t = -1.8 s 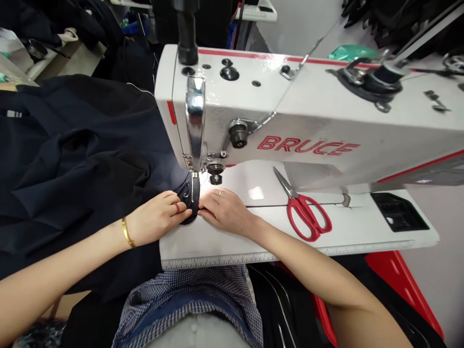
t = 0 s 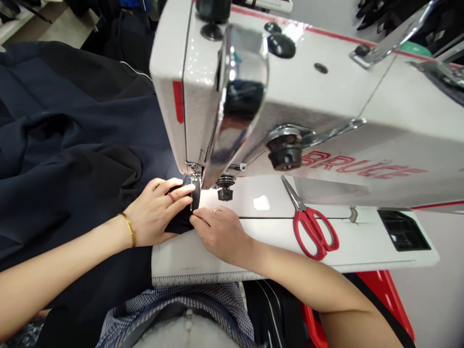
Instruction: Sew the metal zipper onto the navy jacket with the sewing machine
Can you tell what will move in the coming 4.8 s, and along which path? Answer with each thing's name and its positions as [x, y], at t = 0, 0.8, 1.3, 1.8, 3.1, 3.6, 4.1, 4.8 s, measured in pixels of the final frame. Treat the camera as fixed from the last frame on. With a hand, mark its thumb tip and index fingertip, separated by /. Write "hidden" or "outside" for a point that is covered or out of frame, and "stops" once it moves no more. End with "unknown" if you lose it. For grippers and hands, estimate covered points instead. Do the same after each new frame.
navy jacket with metal zipper: [80, 159] [87, 158] [89, 154] [94, 154] [87, 155] [89, 155] [88, 155] [94, 152]
left hand: [177, 224]/[190, 203] [172, 221]/[189, 201] [169, 217]/[190, 210] [166, 216]/[189, 209] [171, 202]/[188, 196] [171, 200]/[190, 192] [173, 199]/[194, 190] [172, 202]/[190, 198]
right hand: [200, 219]/[194, 223] [200, 220]/[194, 222] [200, 211]/[197, 212] [198, 219]/[192, 221] [197, 202]/[194, 202] [194, 200]/[193, 201] [201, 195]/[199, 197] [198, 186]/[200, 190]

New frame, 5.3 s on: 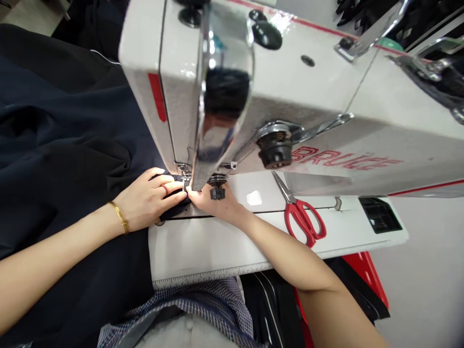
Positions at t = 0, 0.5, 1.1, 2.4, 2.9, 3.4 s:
navy jacket with metal zipper: [72, 155] [68, 151] [70, 148] outside outside outside
red-handled scissors: [297, 210] [297, 210] [297, 210] [297, 210] [297, 212] [313, 234]
left hand: [162, 205]/[185, 197] [161, 195]/[184, 187] [156, 189]/[178, 189] [160, 199]/[184, 193] [123, 280]/[131, 284] [111, 298]/[124, 276]
right hand: [191, 187]/[191, 189] [197, 191]/[200, 195] [194, 191]/[194, 188] [214, 186]/[214, 193] [308, 230]/[308, 213] [305, 244]/[308, 237]

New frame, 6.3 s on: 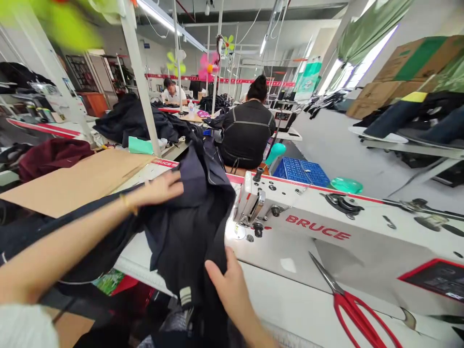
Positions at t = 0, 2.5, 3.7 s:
navy jacket with metal zipper: [188, 227] [161, 199] [167, 217]
left hand: [170, 196]/[163, 195] [17, 236]/[35, 229] [144, 245]/[141, 251]
right hand: [211, 259]/[215, 241] [181, 93]/[177, 88] [171, 282]/[176, 282]

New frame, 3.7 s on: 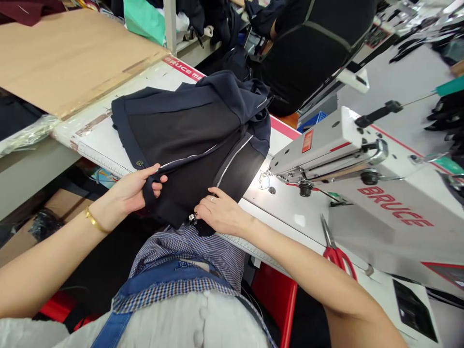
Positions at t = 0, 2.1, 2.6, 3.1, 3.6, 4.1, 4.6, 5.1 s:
navy jacket with metal zipper: [196, 145] [196, 145] [196, 144] [197, 146] [196, 149] [197, 148] [194, 151] [189, 152]
left hand: [166, 172]/[164, 178] [192, 227]/[180, 239] [186, 218]/[179, 237] [189, 221]/[184, 232] [188, 234]/[185, 237] [181, 227]/[178, 232] [186, 226]/[183, 234] [176, 224]/[173, 242]
right hand: [198, 214]/[199, 213] [198, 220]/[203, 226] [201, 224]/[193, 220] [196, 225]/[200, 224] [194, 220]/[197, 224] [201, 219]/[200, 224] [200, 219]/[202, 225] [191, 219]/[188, 220]

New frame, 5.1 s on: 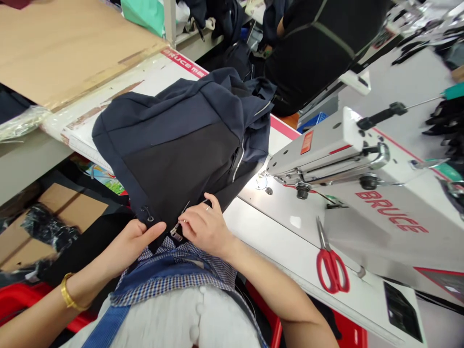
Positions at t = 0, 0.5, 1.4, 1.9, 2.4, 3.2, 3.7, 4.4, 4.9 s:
navy jacket with metal zipper: [185, 150] [163, 155] [177, 151] [171, 156] [183, 160] [186, 162] [202, 148] [183, 164] [162, 149]
left hand: [169, 224]/[166, 242] [98, 173]/[93, 170] outside/[269, 19] [192, 87]/[191, 74] [243, 111]/[224, 111] [263, 83]/[258, 63] outside [224, 66]/[214, 73] [205, 177]/[203, 178]
right hand: [185, 219]/[182, 220] [238, 150]/[231, 150] [220, 162]/[217, 162] [228, 158]/[224, 157] [225, 159]/[222, 159] [226, 160]/[221, 158] [229, 157]/[221, 156] [226, 157]/[218, 157] [223, 142]/[217, 145]

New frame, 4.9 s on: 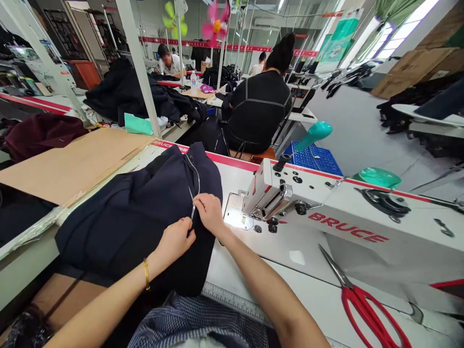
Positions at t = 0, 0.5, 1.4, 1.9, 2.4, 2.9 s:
navy jacket with metal zipper: [149, 217] [162, 226] [112, 237] [148, 228] [164, 220] [178, 242]
left hand: [190, 232]/[189, 234] [166, 282]/[170, 278] [54, 159]/[59, 149] unknown
right hand: [197, 199]/[194, 202] [208, 141]/[205, 143] [204, 224]/[190, 220] [214, 198]/[214, 186] [214, 254]/[212, 242] [251, 292]/[264, 271]

